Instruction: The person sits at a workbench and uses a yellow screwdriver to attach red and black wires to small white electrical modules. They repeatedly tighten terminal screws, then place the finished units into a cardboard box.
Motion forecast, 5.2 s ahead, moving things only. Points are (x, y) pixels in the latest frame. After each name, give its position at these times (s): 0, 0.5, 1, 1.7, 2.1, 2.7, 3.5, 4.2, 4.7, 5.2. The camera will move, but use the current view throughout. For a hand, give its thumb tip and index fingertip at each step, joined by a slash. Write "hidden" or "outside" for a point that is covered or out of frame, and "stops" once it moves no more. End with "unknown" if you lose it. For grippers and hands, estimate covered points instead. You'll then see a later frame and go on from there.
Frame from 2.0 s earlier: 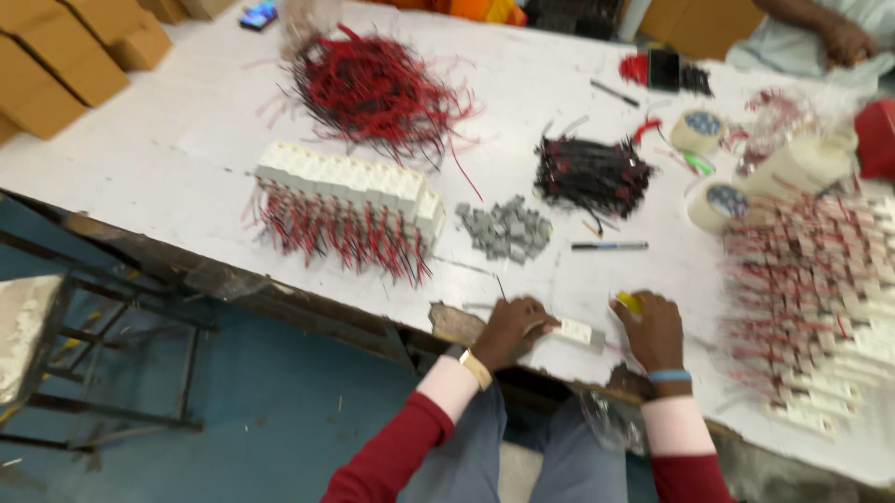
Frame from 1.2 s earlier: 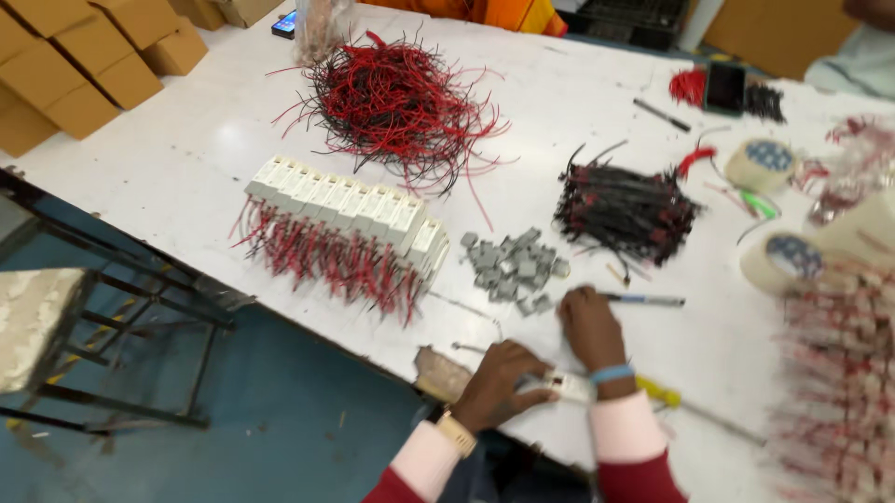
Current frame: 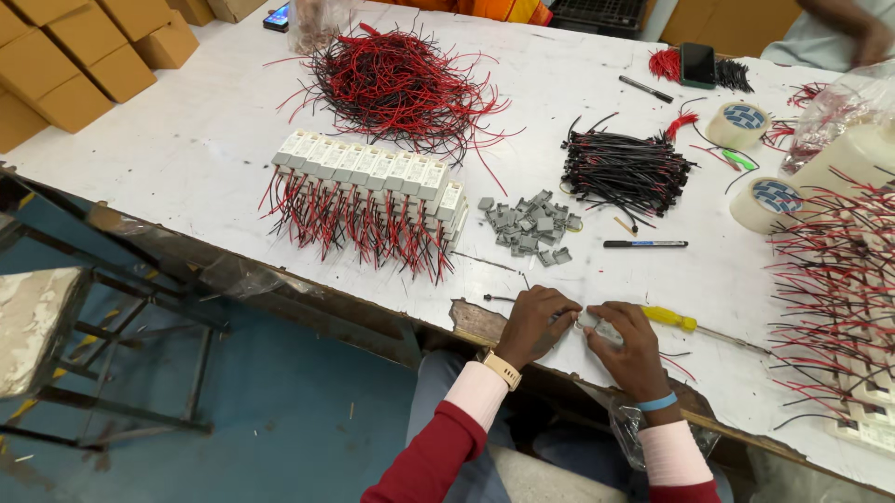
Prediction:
left hand: (576, 317)/(577, 313) (576, 314)/(576, 309) (576, 313)/(576, 309) (577, 327)/(579, 307) (584, 328)/(572, 310) (588, 335)/(587, 316) (592, 329)/(587, 313) (595, 323)/(599, 301) (597, 326)/(599, 311) (595, 321)/(600, 316)
right hand: (587, 334)/(593, 311) (581, 330)/(588, 310) (582, 329)/(584, 311) (584, 335)/(595, 308) (589, 329)/(604, 297) (593, 338)/(600, 312) (585, 327)/(600, 304) (593, 322)/(612, 301) stops

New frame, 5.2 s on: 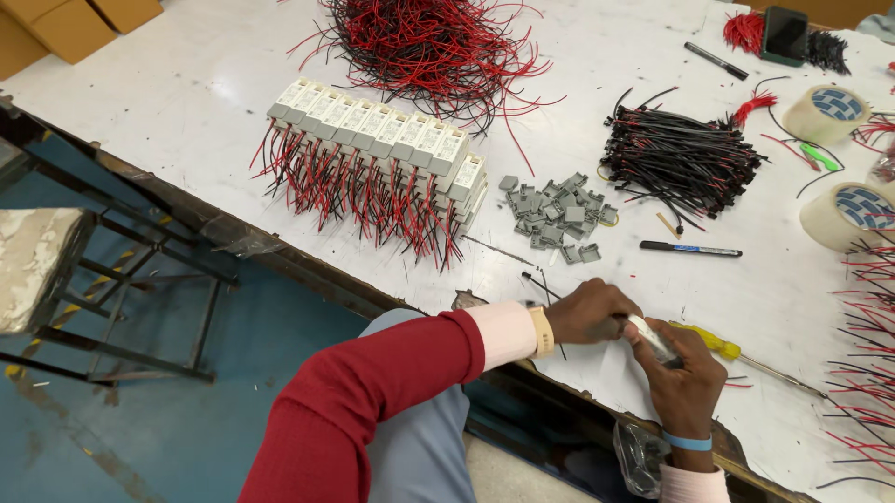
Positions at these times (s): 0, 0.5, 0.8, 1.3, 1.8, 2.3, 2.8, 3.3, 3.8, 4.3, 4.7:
yellow screwdriver: (740, 356) (740, 356) (740, 356) (740, 356) (740, 356) (740, 356) (736, 372) (684, 369) (712, 375) (721, 389) (656, 380)
white wired module: (649, 337) (639, 335) (630, 332) (634, 332) (640, 343) (640, 345) (620, 344) stops
grey plastic end cap: hidden hidden hidden hidden (620, 325) (617, 327) (613, 322) (609, 316) (634, 342) stops
left hand: (631, 331)/(638, 325) (619, 345)/(624, 320) (606, 342)/(618, 321) (620, 334)/(632, 316) (618, 338)/(633, 317) (617, 351)/(623, 322) (613, 316)/(634, 316) (647, 368)/(586, 347) (607, 363)/(594, 344) stops
right hand: (631, 332)/(652, 318) (619, 339)/(646, 316) (622, 342)/(637, 318) (625, 338)/(641, 317) (615, 344)/(642, 314) (654, 353)/(668, 324) (744, 387)/(748, 382) (689, 388)/(687, 376) (713, 400)/(708, 389) (696, 409)/(685, 396) (665, 400)/(667, 399)

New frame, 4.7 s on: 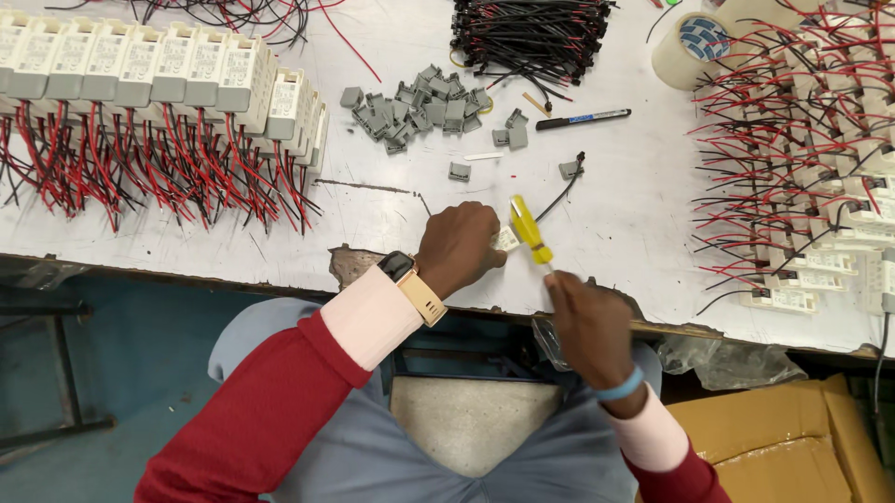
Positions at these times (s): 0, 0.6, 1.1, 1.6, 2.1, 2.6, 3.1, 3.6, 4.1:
yellow screwdriver: (544, 261) (596, 244) (590, 236) (599, 214) (587, 199) stops
white wired module: (505, 240) (502, 239) (498, 225) (488, 179) (571, 228) (797, 310) outside outside outside
grey plastic end cap: (520, 234) (519, 231) (516, 215) (506, 151) (601, 208) hidden hidden hidden hidden
left hand: (501, 261)/(486, 240) (499, 261)/(485, 247) (504, 239)/(489, 232) (508, 196)/(497, 160) (576, 249)/(573, 211) (565, 303)/(579, 258) (474, 196)/(465, 168) stops
right hand: (555, 281)/(557, 279) (574, 260)/(570, 256) (593, 254)/(593, 253) (601, 228)/(615, 219) (612, 220)/(582, 199) (819, 332)/(823, 322) outside outside outside

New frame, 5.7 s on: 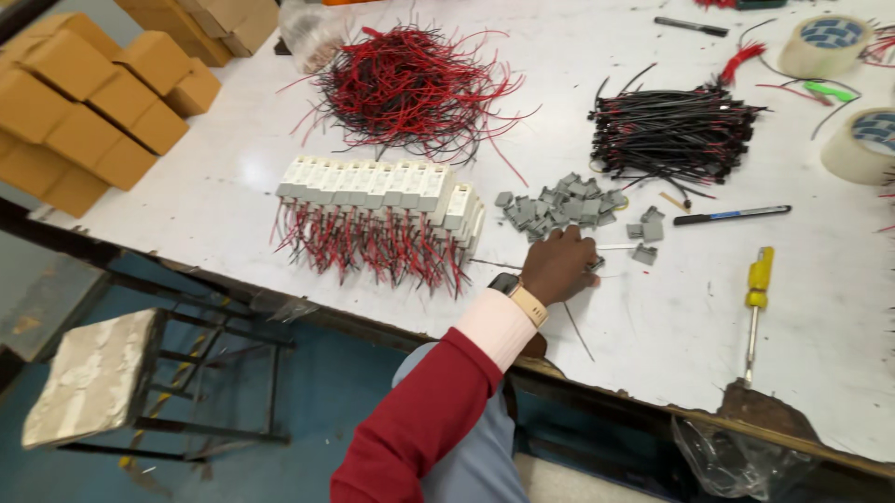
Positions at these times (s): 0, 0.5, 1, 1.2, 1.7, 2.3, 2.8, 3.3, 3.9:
white wired module: (432, 187) (432, 187) (432, 187) (432, 187) (432, 187) (418, 182) (406, 178) (645, 329) (632, 354)
white wired module: (413, 184) (413, 184) (413, 184) (413, 184) (413, 184) (395, 181) (381, 178) (632, 349) (658, 380)
left hand: (596, 285)/(588, 263) (594, 289)/(583, 266) (583, 288)/(593, 267) (580, 280)/(591, 265) (537, 188)/(522, 155) (423, 200)/(415, 187) (446, 205)/(406, 173) (649, 375)/(626, 279) (570, 281)/(578, 260)

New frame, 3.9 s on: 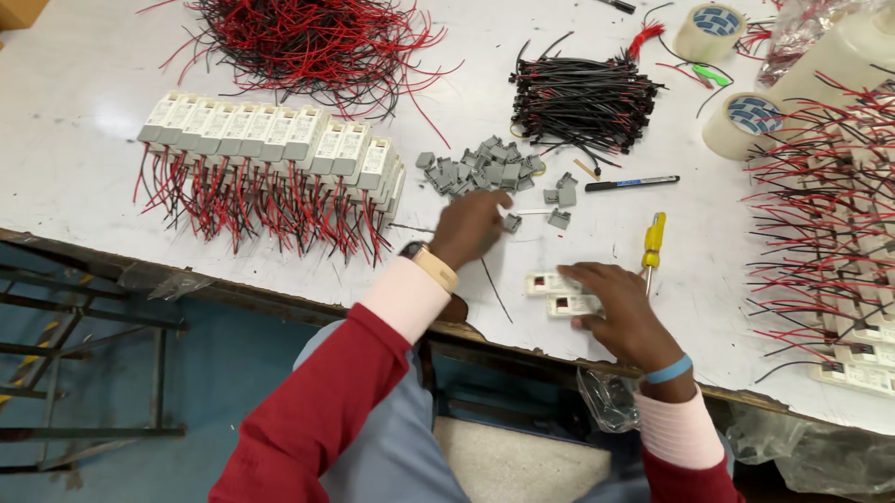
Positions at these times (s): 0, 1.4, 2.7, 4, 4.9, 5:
yellow screwdriver: (650, 267) (650, 267) (650, 267) (650, 267) (694, 248) (732, 209)
white wired module: (558, 284) (540, 277) (540, 277) (561, 268) stops
black connector cable: hidden (568, 163) (509, 220) (469, 264) (458, 249) (456, 247)
left hand: (501, 227)/(508, 206) (555, 180)/(559, 133) (548, 212)/(549, 196) (531, 266)/(526, 264) (513, 260)/(513, 261) (515, 260)/(513, 259)
right hand: (572, 328)/(562, 269) (605, 141)/(606, 133) (568, 223)/(562, 225) (565, 290)/(567, 263) (682, 215)/(690, 206) (755, 195)/(764, 186)

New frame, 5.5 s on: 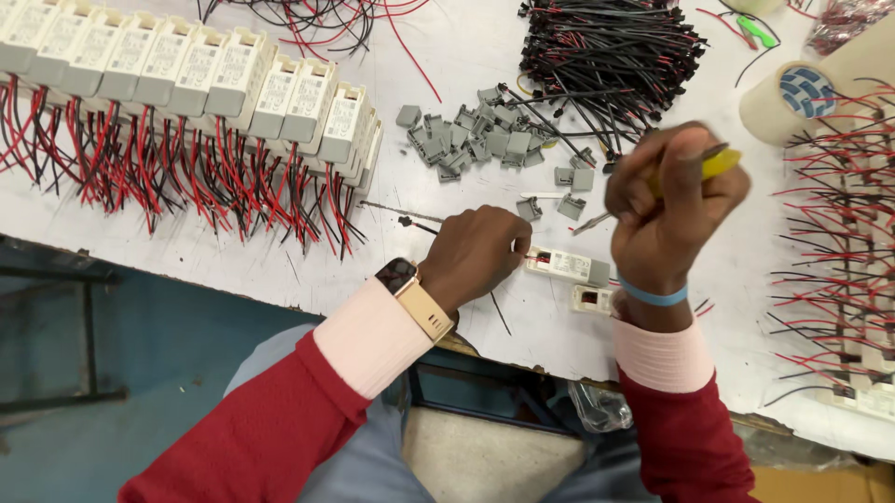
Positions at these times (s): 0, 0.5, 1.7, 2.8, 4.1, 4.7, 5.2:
yellow screwdriver: (657, 189) (630, 114) (602, 110) (667, 156) (831, 194) (804, 189) (761, 200)
white wired module: (566, 265) (566, 265) (566, 265) (545, 227) (561, 225) stops
black connector cable: (441, 233) (442, 234) (451, 240) (438, 240) (433, 210) stops
black connector cable: hidden hidden hidden (596, 127) (500, 187) (501, 190) (492, 196)
left hand: (517, 259)/(513, 254) (517, 252)/(517, 249) (521, 248)/(515, 252) (519, 242)/(526, 221) (563, 183)/(566, 183) (555, 182)/(560, 185) (554, 175)/(552, 187)
right hand: (696, 141)/(644, 170) (647, 153)/(639, 186) (607, 160)/(609, 193) (609, 146)/(629, 134) (603, 176)/(581, 177) (625, 143)/(616, 151) (588, 161)/(581, 170)

